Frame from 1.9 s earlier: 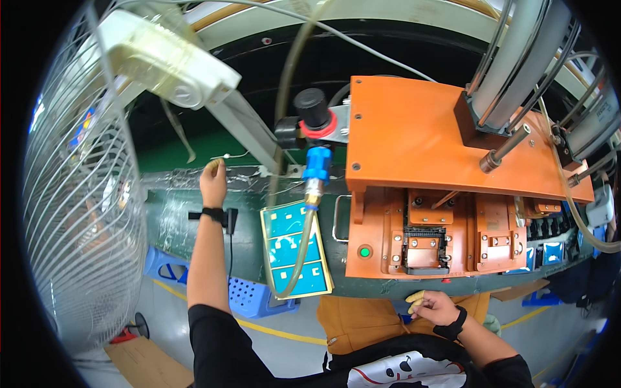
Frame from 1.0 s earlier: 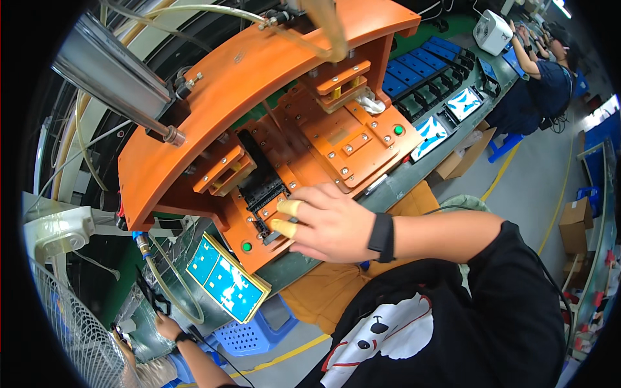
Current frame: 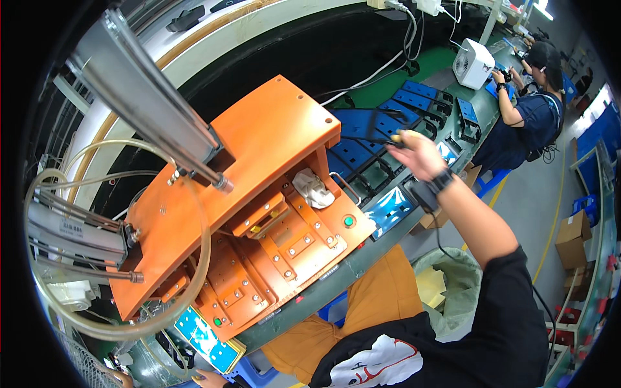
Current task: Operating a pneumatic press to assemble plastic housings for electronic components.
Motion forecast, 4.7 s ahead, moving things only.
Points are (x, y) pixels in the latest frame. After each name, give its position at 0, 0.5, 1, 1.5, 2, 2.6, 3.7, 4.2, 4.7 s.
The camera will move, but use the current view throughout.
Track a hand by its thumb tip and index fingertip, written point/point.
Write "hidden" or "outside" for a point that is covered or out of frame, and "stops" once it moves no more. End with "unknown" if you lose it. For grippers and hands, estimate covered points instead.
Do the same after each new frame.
black plastic phone housing: (180, 353) hidden hidden hidden (170, 356) (162, 348) stops
black plastic phone housing: hidden hidden hidden (425, 197) (263, 387) (174, 360) (171, 348) stops
black plastic phone housing: hidden hidden hidden hidden hidden hidden hidden (131, 316) (164, 364)
left hand: (196, 367)/(193, 373) (229, 332)/(222, 333) (243, 331)/(236, 329) (250, 355)/(246, 351) (238, 373)/(235, 370) (184, 351)/(167, 357) (146, 272)/(142, 267) (127, 321)/(128, 323) (172, 380)/(173, 382)
right hand: (404, 133)/(398, 133) (312, 115)/(314, 107) (324, 116)/(336, 99) (450, 234)/(452, 202) (321, 380)/(298, 366) (199, 371)/(186, 352) (335, 358)/(337, 337) (335, 342)/(333, 330) (331, 345)/(326, 339)

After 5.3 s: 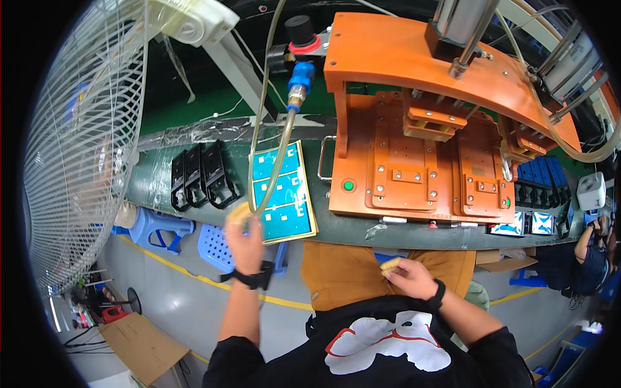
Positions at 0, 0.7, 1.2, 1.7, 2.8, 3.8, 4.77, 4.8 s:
blue adhesive film: (285, 221) (285, 221) (285, 221) (287, 222) (397, 184) hidden (413, 151) (413, 151)
left hand: (255, 220)/(251, 210) (311, 236)/(300, 217) (311, 237)/(304, 222) (308, 235)/(303, 226) (374, 146)/(369, 137) unknown
right hand: (385, 275)/(382, 269) (315, 226)/(314, 235) (311, 225)/(314, 232) (310, 224)/(312, 231) (444, 284)/(436, 281) (501, 125)/(511, 123) (453, 273)/(413, 248) (449, 265)/(407, 242)

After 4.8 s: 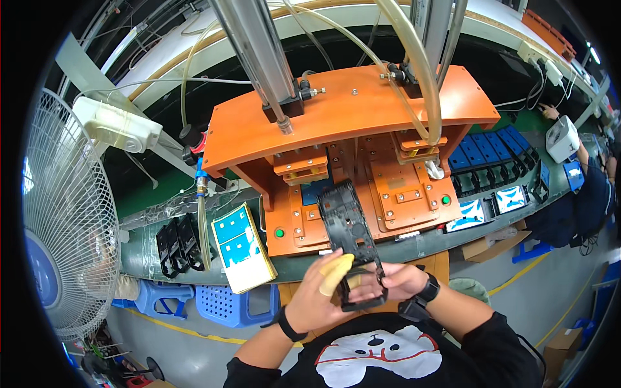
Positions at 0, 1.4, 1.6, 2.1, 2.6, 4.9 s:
blue adhesive film: (239, 249) (239, 249) (239, 249) (239, 249) (239, 249) (319, 212)
black plastic phone housing: (350, 242) (320, 208) (320, 208) (320, 208) (320, 208) (498, 192)
left hand: (362, 301)/(353, 260) (291, 263)/(276, 238) (292, 262)/(281, 237) (291, 260)/(280, 237) (297, 253)/(284, 231) (295, 185)/(294, 172)
right hand: (382, 280)/(345, 267) (458, 161)/(468, 136) (444, 140)/(454, 122) (441, 128)/(448, 121) (491, 181)/(489, 178) (542, 221)/(535, 215)

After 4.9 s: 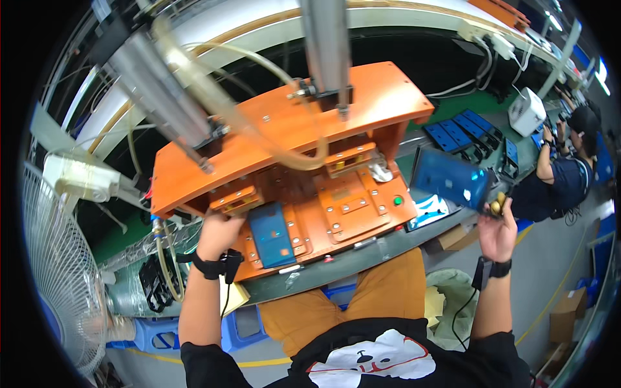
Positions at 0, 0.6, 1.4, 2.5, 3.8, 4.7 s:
blue adhesive film: (271, 234) (258, 225) (265, 219) (264, 210) hidden hidden
black plastic phone housing: (456, 181) (416, 122) hidden hidden hidden hidden
black plastic phone housing: hidden hidden hidden (433, 144) (268, 229) (269, 236)
left hand: (246, 210)/(245, 198) (227, 207)/(227, 192) (242, 188)/(243, 177) (246, 222)/(245, 209) (268, 258)/(264, 223) (257, 281)/(242, 258)
right hand: (510, 202)/(501, 198) (436, 133)/(428, 133) (413, 119)/(420, 108) (443, 129)/(438, 137) (359, 291)/(348, 275) (367, 281)/(358, 268)

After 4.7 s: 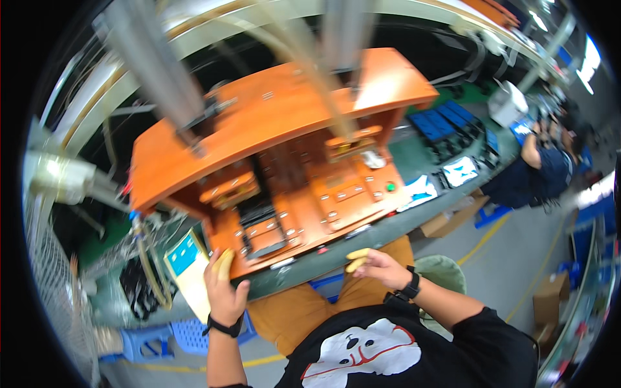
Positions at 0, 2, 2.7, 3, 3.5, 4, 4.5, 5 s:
black plastic phone housing: (260, 225) (260, 225) (260, 225) (259, 220) (272, 241) (451, 133) (400, 95) hidden
left hand: (249, 279)/(229, 255) (215, 256)/(219, 245) (215, 257)/(210, 246) (216, 253)/(208, 242) (207, 258)/(203, 246) (207, 263)/(202, 252) (205, 269)/(201, 259) (219, 269)/(211, 257)
right hand: (360, 271)/(350, 258) (365, 98)/(376, 101) (420, 163)/(429, 172) (280, 271)/(270, 244) (314, 260)/(294, 249) (488, 150)/(481, 151) (421, 103)/(417, 103) (439, 128)/(431, 127)

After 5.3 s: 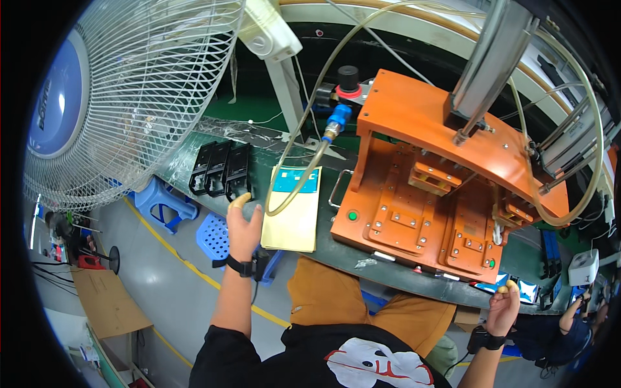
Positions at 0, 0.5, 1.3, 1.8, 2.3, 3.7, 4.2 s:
blue adhesive film: (296, 180) (296, 180) (326, 255) (377, 273) (366, 257) (373, 194) (405, 199)
yellow backing sheet: (291, 210) (291, 210) (333, 288) (368, 302) (420, 307) (431, 353) (431, 353)
left hand: (256, 207)/(248, 196) (310, 249)/(307, 236) (346, 336)/(346, 320) (379, 304)/(385, 289) (356, 236)/(363, 228) (381, 161)/(385, 139) (370, 216)/(373, 186)
right hand: (516, 286)/(510, 282) (404, 303)/(400, 297) (345, 278)/(331, 267) (373, 305)/(376, 302) (434, 313)/(432, 309) (531, 271)/(528, 268) (518, 204)/(529, 203)

